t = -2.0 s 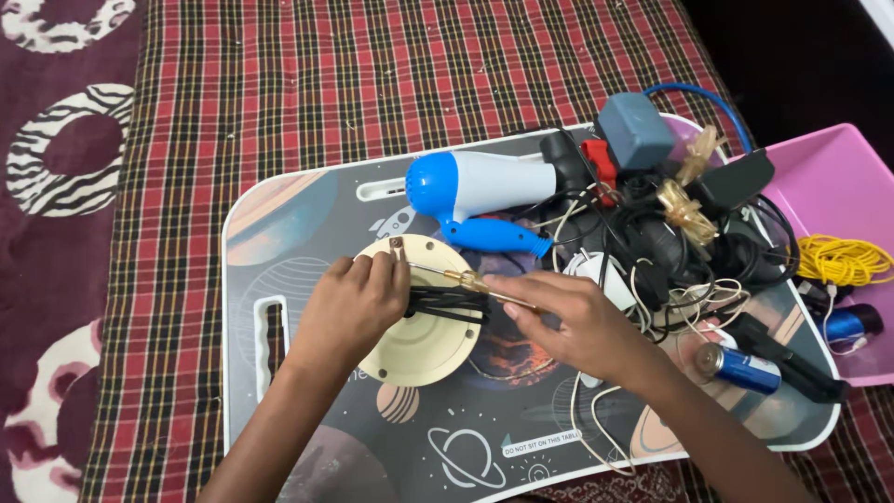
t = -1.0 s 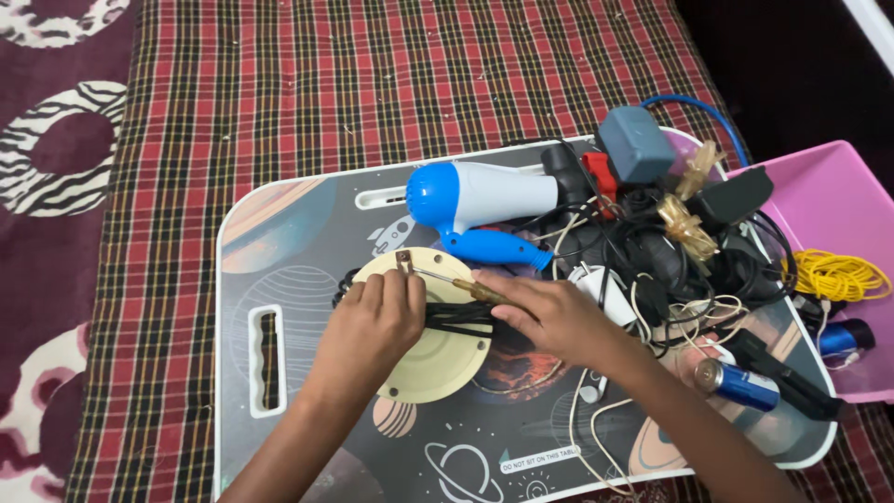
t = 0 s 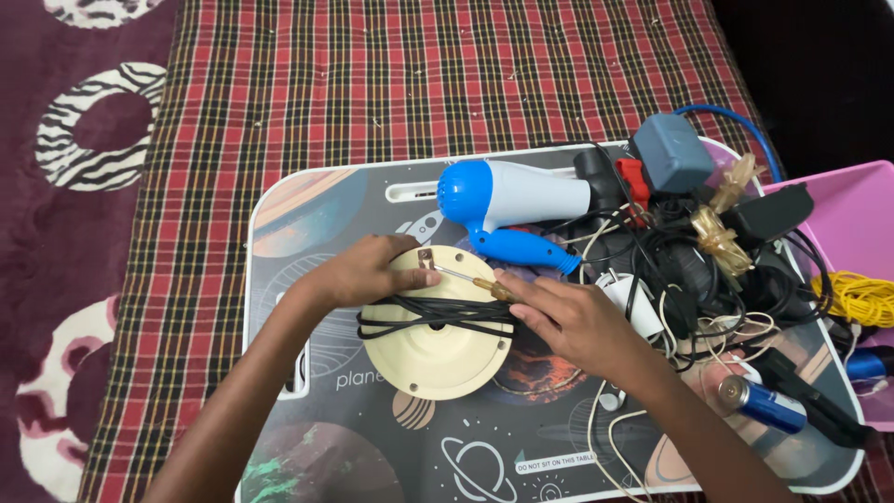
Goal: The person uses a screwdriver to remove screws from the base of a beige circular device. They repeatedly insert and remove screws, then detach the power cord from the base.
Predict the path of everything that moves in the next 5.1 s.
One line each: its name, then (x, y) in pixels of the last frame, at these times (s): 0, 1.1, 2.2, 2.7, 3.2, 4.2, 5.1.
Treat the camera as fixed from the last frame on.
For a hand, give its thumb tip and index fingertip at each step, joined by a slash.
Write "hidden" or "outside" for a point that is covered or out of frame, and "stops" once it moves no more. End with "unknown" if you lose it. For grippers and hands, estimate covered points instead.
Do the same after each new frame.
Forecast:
amber-handled screwdriver: (496, 289) (571, 246) (595, 248) (621, 291) (588, 333) (565, 329) (568, 331)
black power cord: (436, 313) (439, 298) (443, 327) (456, 322) (454, 323) (449, 325) (446, 321)
left hand: (438, 278)/(418, 269) (433, 267)/(420, 269) (454, 339)/(471, 286) (477, 357)/(479, 309) (477, 353)/(477, 304) (472, 351)/(472, 301) (463, 355)/(467, 303)
right hand: (514, 313)/(497, 273) (591, 268)/(592, 229) (595, 292)/(596, 250) (624, 305)/(640, 283) (606, 350)/(624, 328) (579, 353)/(609, 337) (585, 346)/(585, 322)

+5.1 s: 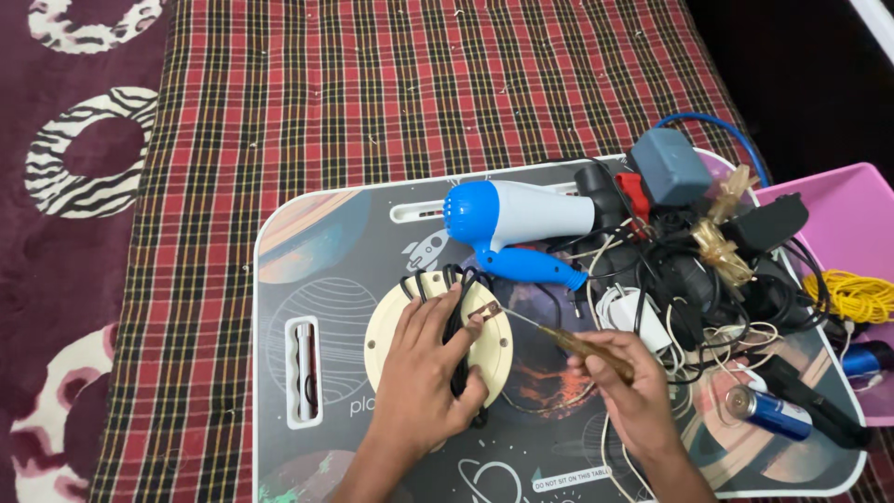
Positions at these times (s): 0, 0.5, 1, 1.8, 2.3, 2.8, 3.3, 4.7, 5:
beige round extension reel: (439, 347) (436, 348) (437, 347) (441, 345) (447, 347) (439, 346) (432, 338) (473, 410) (470, 408)
amber-handled screwdriver: (573, 344) (582, 339) (571, 346) (554, 338) (576, 329) (571, 308) (555, 293) (618, 353) (623, 366)
black power cord: (455, 342) (455, 346) (457, 346) (460, 342) (458, 351) (462, 348) (457, 343) (488, 412) (485, 410)
left hand: (474, 376)/(475, 324) (474, 365)/(475, 324) (474, 363)/(475, 321) (468, 374)/(474, 317) (465, 384)/(485, 324) (466, 388)/(483, 328) (468, 366)/(464, 293) (506, 362)/(512, 328) (513, 367)/(514, 335)
right hand: (590, 359)/(588, 335) (592, 353)/(577, 324) (580, 370)/(567, 336) (562, 363)/(558, 329) (608, 356)/(585, 321) (604, 327)/(562, 295) (574, 309)/(554, 293) (658, 364)/(667, 339) (649, 370)/(676, 346)

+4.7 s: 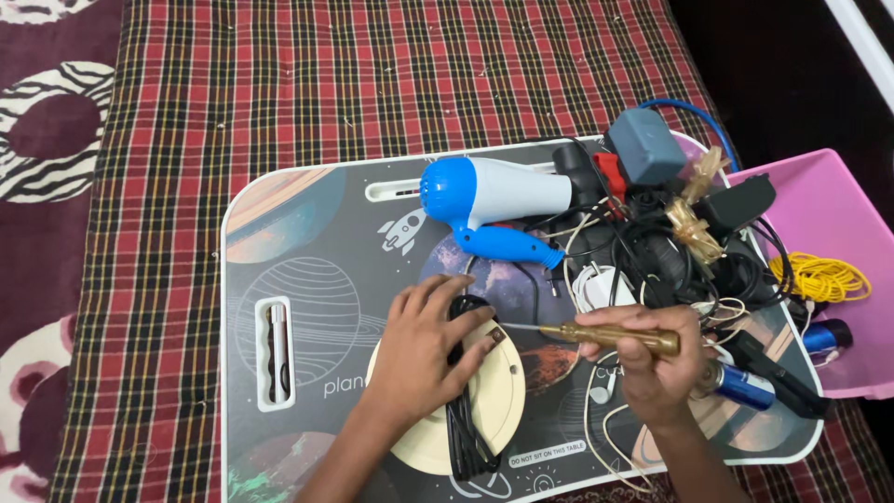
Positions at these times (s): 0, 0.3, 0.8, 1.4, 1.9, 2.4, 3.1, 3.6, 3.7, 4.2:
amber-handled screwdriver: (592, 334) (597, 346) (585, 332) (538, 326) hidden hidden hidden hidden (502, 336) hidden
black power cord: (462, 395) (459, 393) (460, 398) (462, 400) (468, 440) (473, 436) stops
left hand: (481, 344)/(487, 310) (488, 350)/(489, 317) (490, 353)/(489, 320) (490, 354)/(487, 319) (480, 368)/(472, 323) (467, 358)/(457, 307) (467, 363)/(461, 333) (464, 364)/(468, 305) (463, 363)/(467, 304) (469, 361)/(461, 302)
right hand: (631, 344)/(640, 319) (622, 349)/(649, 326) (592, 325)/(620, 315) (521, 344)/(539, 320) (498, 370)/(479, 350) (507, 363)/(479, 295) (538, 365)/(511, 344) (532, 348)/(537, 337) (535, 348)/(538, 339) (526, 379)/(521, 341)

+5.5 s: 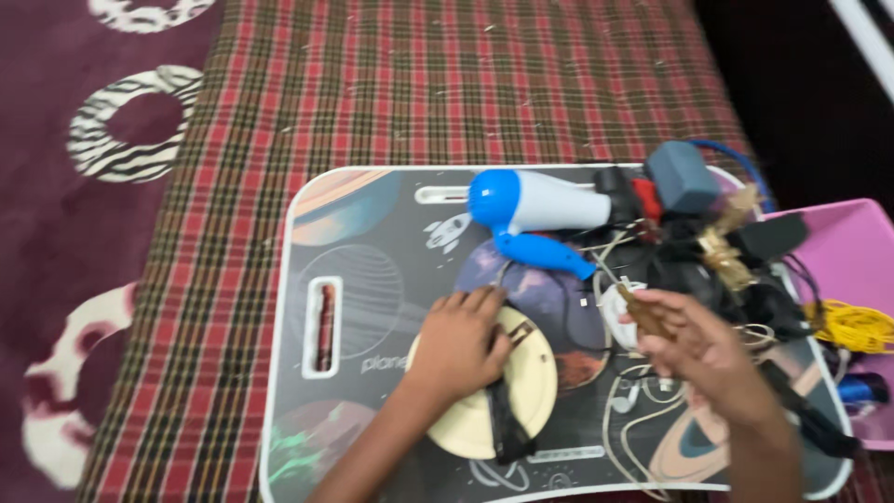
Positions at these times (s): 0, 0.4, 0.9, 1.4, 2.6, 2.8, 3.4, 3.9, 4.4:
amber-handled screwdriver: (633, 302) (603, 354) (587, 356) (586, 351) hidden hidden hidden (542, 290) (544, 289)
black power cord: (500, 394) (500, 393) (498, 391) (499, 390) (500, 390) (504, 401) (520, 395) stops
left hand: (502, 336)/(500, 289) (507, 334)/(503, 287) (514, 330)/(502, 281) (513, 329)/(503, 280) (510, 334)/(497, 279) (514, 350)/(500, 292) (518, 328)/(496, 279) stops
right hand: (647, 343)/(637, 297) (606, 368)/(603, 334) (597, 381)/(597, 355) (598, 377)/(597, 351) (585, 339)/(577, 330) (551, 321)/(547, 316) (549, 315)/(532, 282) (548, 296)/(525, 265) (529, 299)/(527, 264)

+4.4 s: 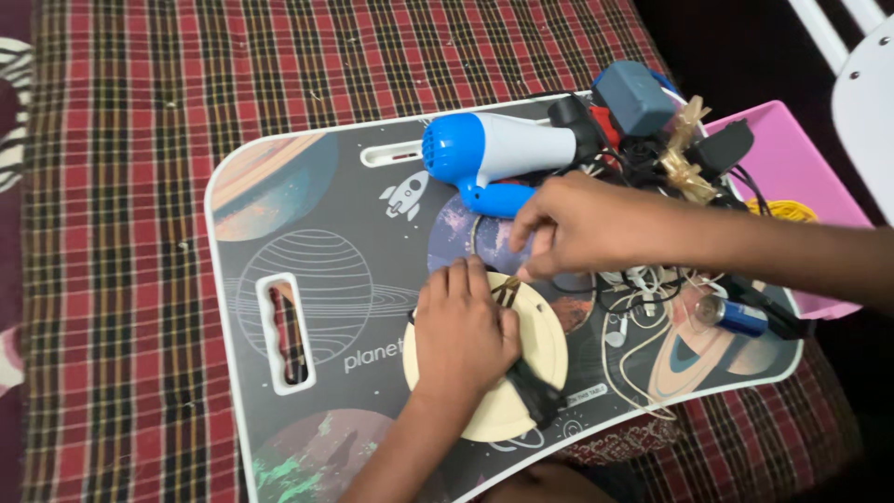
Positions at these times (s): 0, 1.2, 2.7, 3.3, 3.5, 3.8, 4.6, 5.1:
beige round extension reel: (485, 358) (575, 280) (564, 366) (539, 310) (535, 310) (521, 319) (515, 320) (528, 339)
amber-handled screwdriver: (538, 261) (662, 252) (606, 368) (550, 309) (554, 309) (552, 330) (633, 300) (643, 304)
black power cord: (527, 381) (583, 308) (643, 185) (189, 211) (228, 200) (399, 211) (421, 246) (421, 246)
left hand: (506, 310)/(472, 259) (563, 304)/(523, 240) (508, 171)/(442, 166) (87, 147)/(58, 177) (159, 179)/(128, 181) (340, 275)/(332, 221) (474, 358)/(440, 361) (491, 358)/(450, 290)
right hand: (525, 276)/(512, 237) (646, 267)/(655, 240) (575, 424)/(606, 337) (546, 338)/(552, 297) (551, 332)/(554, 299) (549, 347)/(554, 324) (567, 327)/(589, 294) (576, 330)/(602, 304)

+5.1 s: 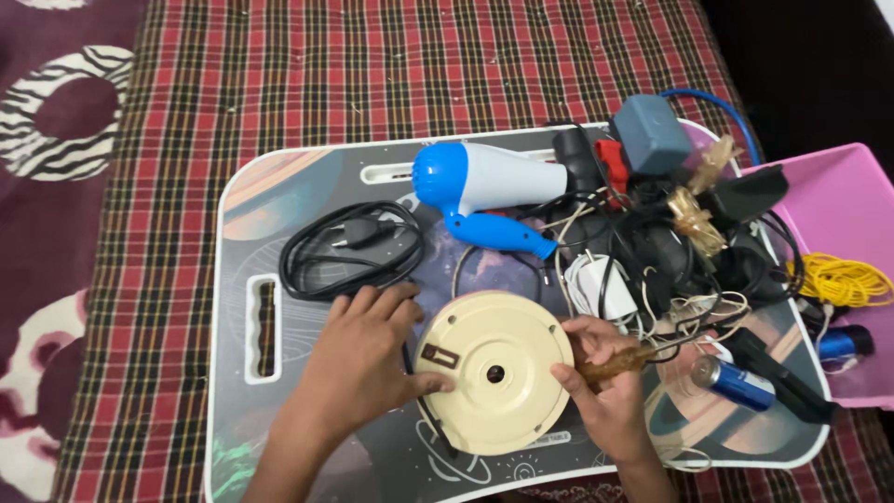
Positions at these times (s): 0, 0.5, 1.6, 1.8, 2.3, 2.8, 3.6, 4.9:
beige round extension reel: (493, 373) (485, 396) (519, 360) (520, 363) (523, 363) (515, 356) (508, 358) (511, 364)
amber-handled screwdriver: (634, 358) (605, 344) (586, 358) (595, 358) (606, 360) (555, 308) (543, 301) (581, 355)
left hand: (446, 386)/(417, 310) (471, 392)/(454, 319) (513, 350)/(473, 292) (513, 351)/(475, 302) (517, 353)/(476, 300) (508, 350)/(468, 297) (496, 353)/(458, 296) (503, 358)/(464, 310)
right hand: (555, 372)/(589, 349) (562, 395)/(577, 340) (609, 396)/(608, 357) (617, 398)/(616, 356) (649, 424)/(609, 352) (591, 359)/(583, 325) (603, 366)/(541, 311) (623, 418)/(593, 356)

